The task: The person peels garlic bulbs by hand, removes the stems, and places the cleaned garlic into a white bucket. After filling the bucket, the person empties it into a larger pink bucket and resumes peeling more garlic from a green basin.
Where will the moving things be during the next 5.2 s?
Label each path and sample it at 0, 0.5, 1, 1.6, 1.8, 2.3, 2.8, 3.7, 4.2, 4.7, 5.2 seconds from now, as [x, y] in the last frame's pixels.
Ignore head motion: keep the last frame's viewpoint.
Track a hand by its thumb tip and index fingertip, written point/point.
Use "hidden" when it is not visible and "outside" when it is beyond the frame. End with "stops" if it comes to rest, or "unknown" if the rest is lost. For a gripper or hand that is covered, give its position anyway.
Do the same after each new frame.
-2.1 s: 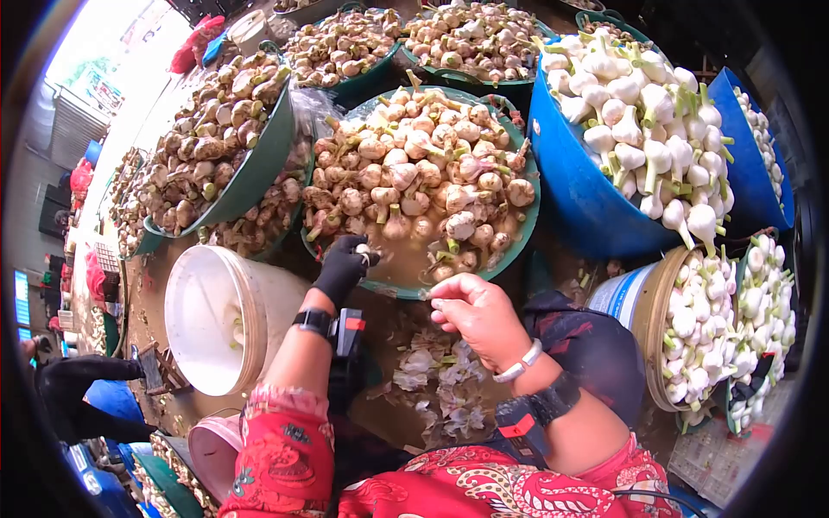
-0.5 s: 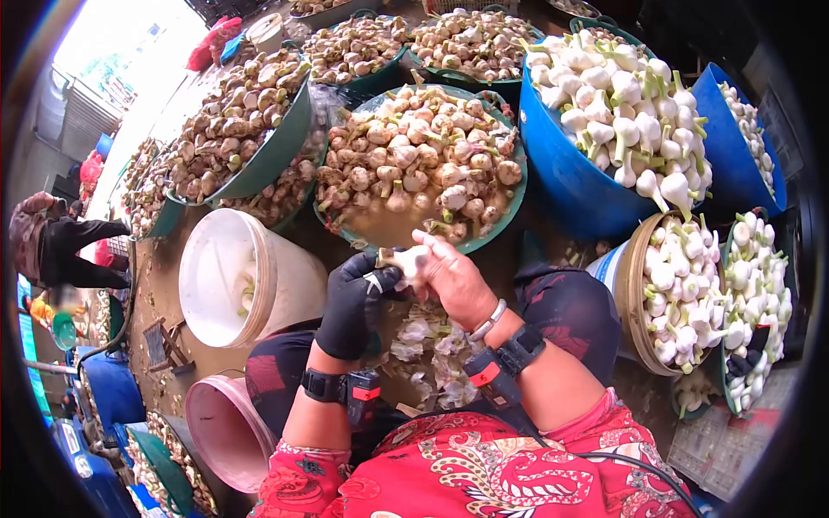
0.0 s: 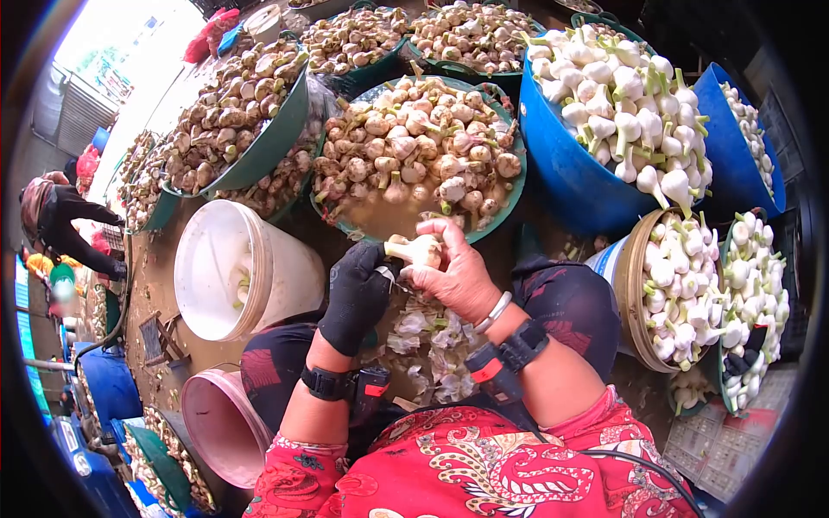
garlic bulb: [422, 251] [425, 255] [364, 247] hidden hidden hidden hidden hidden hidden hidden hidden
garlic bulb: hidden hidden hidden hidden hidden [426, 229] [426, 250] [408, 269] [423, 274] [389, 266] [391, 266]
left hand: [391, 266]/[397, 256] [390, 270]/[389, 237] [347, 259]/[354, 245] [397, 231]/[398, 216] [429, 224]/[427, 218] [412, 220]/[413, 208] [398, 253]/[405, 238] [389, 273]/[394, 260] [388, 283]/[394, 263] [379, 278]/[383, 263] [366, 253]/[379, 251]
right hand: [410, 258]/[419, 234] [414, 268]/[420, 228] [460, 220]/[449, 213] [457, 230]/[453, 223] [496, 200]/[494, 196] [428, 249]/[439, 213] [422, 263]/[420, 237] [411, 265]/[402, 245] [429, 261]/[413, 270] [406, 276]/[389, 272] [407, 281]/[400, 260]

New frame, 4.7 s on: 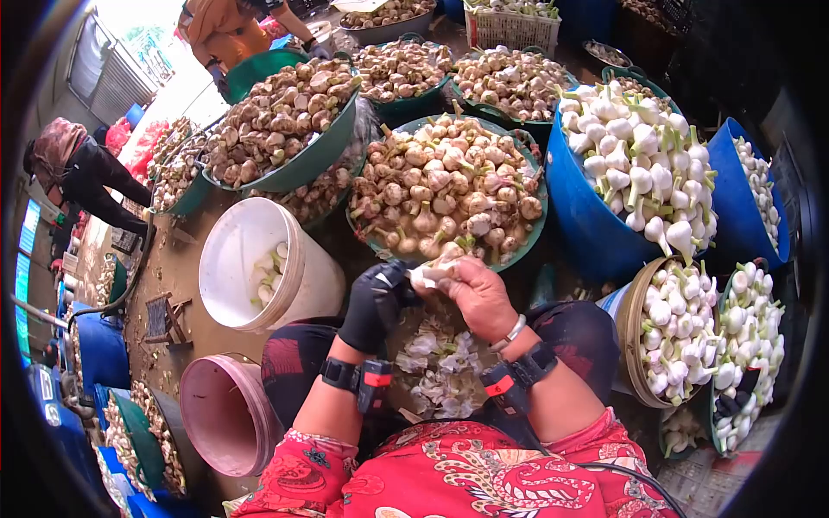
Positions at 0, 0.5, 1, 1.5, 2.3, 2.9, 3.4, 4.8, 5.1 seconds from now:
garlic bulb: [425, 277] [426, 278] [415, 279] hidden hidden [416, 265] [408, 301] [397, 254] [348, 256]
left hand: [414, 287]/[418, 275] [407, 263]/[416, 264] [404, 264]/[411, 274] [407, 287]/[410, 260] [465, 312]/[462, 299] [414, 275]/[408, 243] [408, 313]/[413, 294] [382, 255]/[387, 244] [325, 271]/[333, 261]
right hand: [439, 287]/[425, 281] [438, 293]/[434, 274] [443, 299]/[449, 297] [467, 260]/[471, 260] [515, 201]/[510, 205] [441, 263]/[440, 257] [432, 303]/[432, 291] [449, 271]/[446, 273] [453, 247]/[451, 264]

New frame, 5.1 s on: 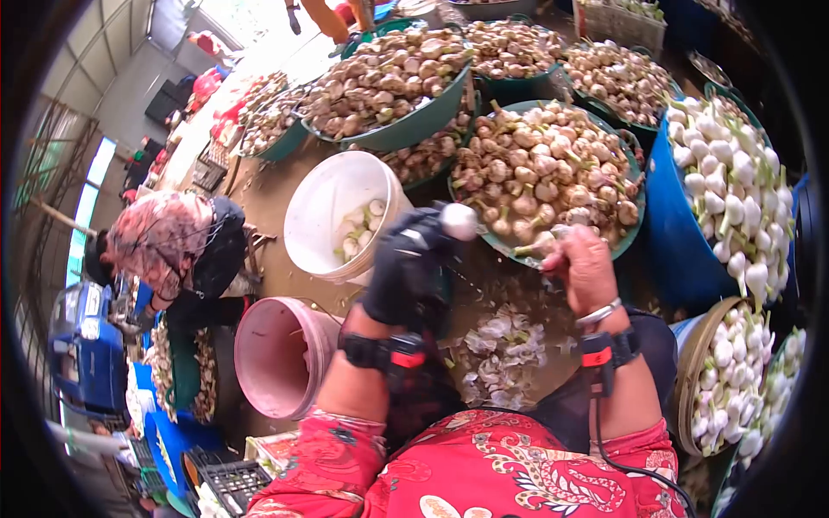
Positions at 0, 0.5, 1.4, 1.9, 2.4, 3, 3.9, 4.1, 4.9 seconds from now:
large garlic bulb with long green stem: [541, 242] [541, 242] [537, 244] [535, 259] [526, 289] [523, 275] [483, 233] [480, 232] hidden
left hand: [431, 233]/[440, 224] [339, 251]/[341, 238] [519, 223]/[529, 227] [522, 241]/[529, 242] [519, 260]/[527, 248] [521, 262]/[525, 243] [479, 233]/[486, 220] [469, 234]/[483, 221] [536, 237]/[535, 222]
right hand: [561, 234]/[556, 250] [554, 287]/[551, 286] [548, 259]/[551, 214] [565, 254]/[554, 241] [560, 260]/[534, 268] [554, 253]/[537, 243] [510, 277]/[522, 282] [553, 253]/[558, 258] [593, 234]/[598, 227]

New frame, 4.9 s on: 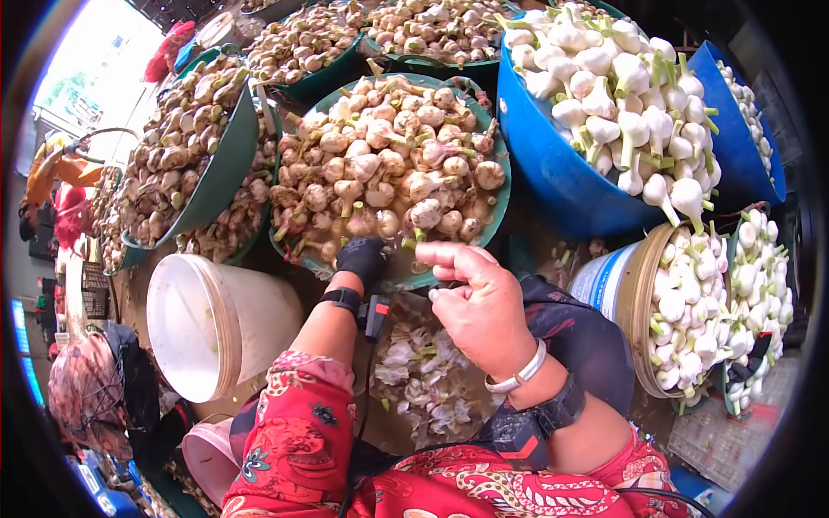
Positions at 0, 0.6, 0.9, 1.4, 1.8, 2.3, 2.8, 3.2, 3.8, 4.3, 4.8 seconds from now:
garlic bulb with short green stem: hidden [382, 328] [389, 326] [385, 318] [398, 300] [370, 352] [367, 350] [372, 349] [372, 383] [306, 341] [202, 336]
left hand: [386, 257]/[380, 238] [353, 341]/[361, 322] [366, 353]/[368, 339] [353, 369]/[343, 328] [381, 388]/[383, 375] [338, 361]/[344, 331] [323, 363]/[331, 332] [338, 363]/[339, 340] [338, 389]/[340, 357] [292, 351]/[302, 332] [181, 352]/[184, 335]
right hand: [429, 288]/[434, 274] [375, 347]/[374, 301] [381, 340]/[382, 299] [384, 339]/[382, 284] [407, 313]/[407, 266] [374, 371]/[361, 315] [374, 347]/[361, 307] [387, 330]/[362, 312] [369, 351]/[348, 350] [405, 357]/[384, 339] [355, 388]/[372, 388]

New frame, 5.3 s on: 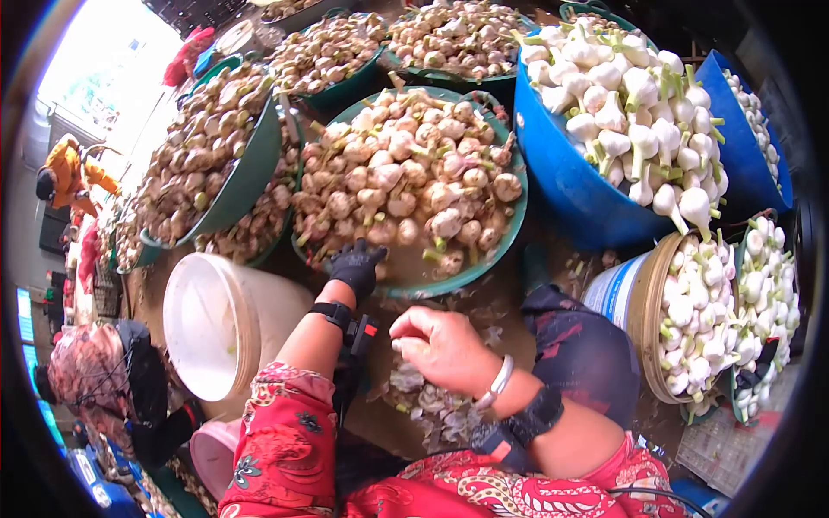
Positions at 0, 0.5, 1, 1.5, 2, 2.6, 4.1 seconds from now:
small garlic bulb: hidden [371, 292] [394, 333] [390, 343] [391, 375] [341, 344] hidden
small garlic bulb: hidden hidden [374, 291] [374, 291] [374, 291] [374, 291] [381, 351]
left hand: [365, 272]/[379, 252] [350, 288]/[354, 282] [361, 335]/[369, 311] [355, 352]/[364, 327] [355, 364]/[359, 336] [319, 345]/[331, 346] [350, 346]/[364, 333]
right hand: [401, 344]/[399, 334] [420, 320]/[419, 298] [388, 354]/[385, 312] [391, 352]/[384, 318] [396, 345]/[376, 363] [451, 298]/[438, 296] [380, 367]/[374, 319]

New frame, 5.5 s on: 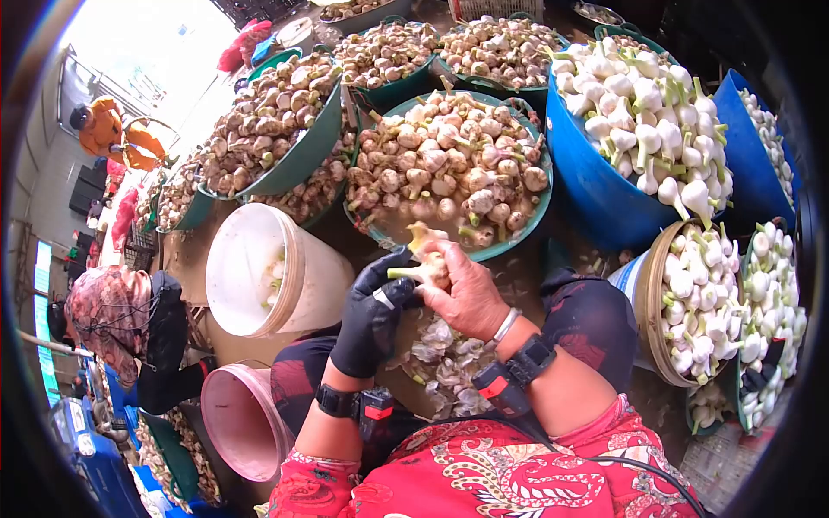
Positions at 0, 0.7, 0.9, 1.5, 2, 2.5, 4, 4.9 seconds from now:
small garlic bulb: [434, 271] [399, 261] [347, 262] hidden hidden hidden hidden hidden
garlic bulb with brown stem: hidden hidden hidden hidden hidden hidden [365, 306] [389, 328]
left hand: [402, 281]/[404, 255] [386, 277]/[393, 263] [317, 287]/[325, 278] [439, 368]/[444, 355] [469, 426]/[484, 427] [492, 351]/[499, 349] [332, 302]/[345, 285] [343, 329]/[357, 306]
right hand: [420, 287]/[430, 245] [440, 280]/[432, 260] [447, 251]/[449, 258] [509, 205]/[505, 206] [526, 133]/[517, 138] [499, 147]/[493, 151] [358, 335]/[349, 288] [393, 322]/[377, 296]

